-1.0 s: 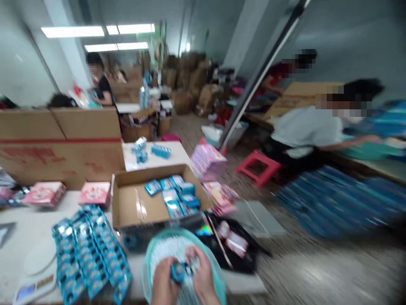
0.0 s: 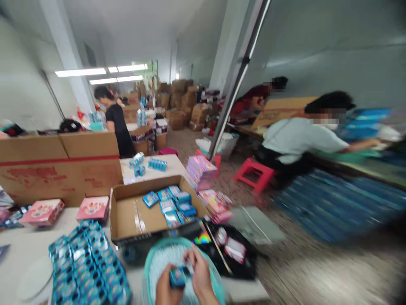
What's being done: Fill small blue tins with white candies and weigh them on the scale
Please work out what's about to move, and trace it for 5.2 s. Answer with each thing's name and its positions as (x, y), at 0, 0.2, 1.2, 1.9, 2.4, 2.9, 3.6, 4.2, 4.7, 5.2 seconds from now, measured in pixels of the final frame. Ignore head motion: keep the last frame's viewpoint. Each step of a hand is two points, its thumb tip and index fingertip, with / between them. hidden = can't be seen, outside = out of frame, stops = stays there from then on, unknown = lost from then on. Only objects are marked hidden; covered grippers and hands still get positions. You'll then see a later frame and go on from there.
small blue tin: (177, 267) (177, 265) (181, 271) (151, 278) (161, 280) (178, 286) (181, 280) (183, 280) (171, 288) (165, 288)
right hand: (188, 228)/(187, 241) (196, 244)/(196, 265) (198, 249)/(186, 254) (169, 283)/(174, 269) (187, 257)/(187, 265) unknown

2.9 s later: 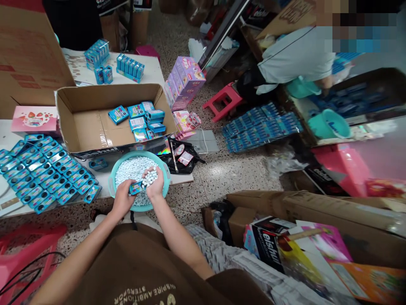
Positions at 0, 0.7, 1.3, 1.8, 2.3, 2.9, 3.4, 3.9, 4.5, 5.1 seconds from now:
small blue tin: (137, 188) (142, 184) (143, 184) (136, 188) (132, 189) (131, 185) (104, 199) outside outside outside
left hand: (137, 191)/(137, 184) (140, 188)/(140, 181) (142, 187)/(140, 179) (136, 194)/(131, 186) (130, 198)/(126, 189) (133, 191)/(128, 183) (98, 207)/(88, 197) outside outside outside

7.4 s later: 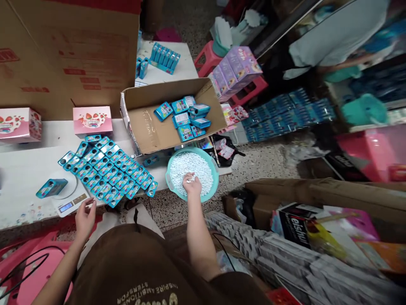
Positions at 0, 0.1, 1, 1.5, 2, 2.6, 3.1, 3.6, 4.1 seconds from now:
stack of white label sheets: outside outside outside outside outside (79, 128) (99, 135) stops
handful of white candies: (191, 179) (192, 177) (46, 207) (41, 207) (19, 212) (38, 213) (32, 205) (28, 202) (24, 199)
left hand: (95, 203)/(93, 199) (95, 204)/(94, 201) outside outside outside (11, 131)/(23, 127) outside outside outside
right hand: (195, 173)/(196, 174) (194, 172)/(194, 173) (41, 200)/(47, 198) (33, 204)/(41, 198) (14, 205)/(26, 202) (35, 202)/(45, 201) (27, 199)/(35, 197) (17, 191)/(28, 191) (17, 192)/(28, 190)

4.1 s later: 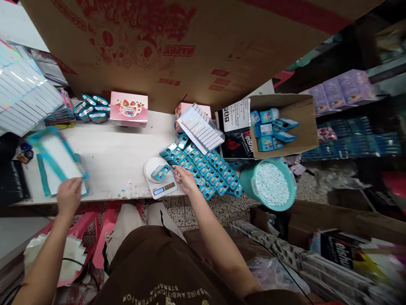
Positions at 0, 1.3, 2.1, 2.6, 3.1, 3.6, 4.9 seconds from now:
small blue tin: (160, 173) (169, 167) (144, 149) (139, 144) stops
small blue tin: (167, 151) (167, 151) (167, 151) (167, 151) (174, 141) hidden (175, 171)
shallow blue and white cardboard tray: (57, 157) (143, 168) stops
handful of white candies: (176, 174) (248, 200) (239, 202) (257, 205) (275, 209) (260, 215) (245, 220)
left hand: (81, 183)/(83, 178) (180, 174)/(174, 166) (146, 152)/(151, 147) (159, 148)/(161, 131) (185, 149)/(192, 135) unknown
right hand: (175, 167)/(172, 166) (246, 192)/(244, 194) (238, 194)/(235, 195) (258, 195)/(254, 200) (272, 202)/(270, 203) (258, 208)/(257, 209) (243, 213)/(244, 214)

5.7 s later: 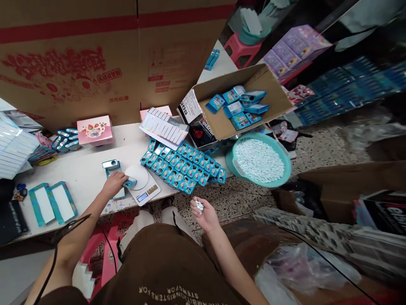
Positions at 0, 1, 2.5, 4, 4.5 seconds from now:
small blue tin: (129, 182) (109, 167) (113, 167) stops
small blue tin: (145, 158) (145, 158) (142, 151) (138, 175) (137, 179)
handful of white candies: (199, 206) (192, 194) (215, 195) (207, 202) (200, 207)
left hand: (123, 183)/(128, 180) (128, 167)/(125, 154) (148, 153)/(141, 145) (138, 183)/(132, 171) (126, 199)/(118, 190)
right hand: (196, 199)/(198, 200) (189, 187)/(190, 188) (212, 189)/(213, 190) (204, 195)/(205, 195) (197, 200)/(198, 199)

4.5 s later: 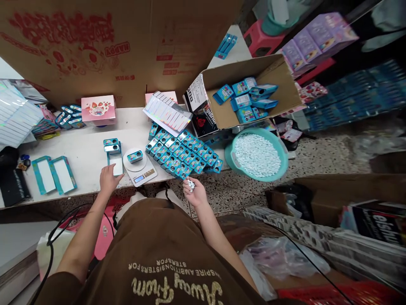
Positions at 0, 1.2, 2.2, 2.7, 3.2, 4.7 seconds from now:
small blue tin: (135, 157) (193, 148) (229, 156) (223, 158) (222, 151) (130, 158)
handful of white candies: (190, 185) (234, 150) (232, 155) (232, 157) hidden (182, 183)
left hand: (123, 174)/(116, 165) (189, 155)/(188, 142) (228, 160)/(242, 152) (222, 163)/(235, 155) (216, 154)/(221, 145) (130, 169)/(119, 159)
right hand: (189, 179)/(190, 178) (237, 144)/(240, 143) (234, 144)/(233, 143) (228, 144)/(228, 148) unknown

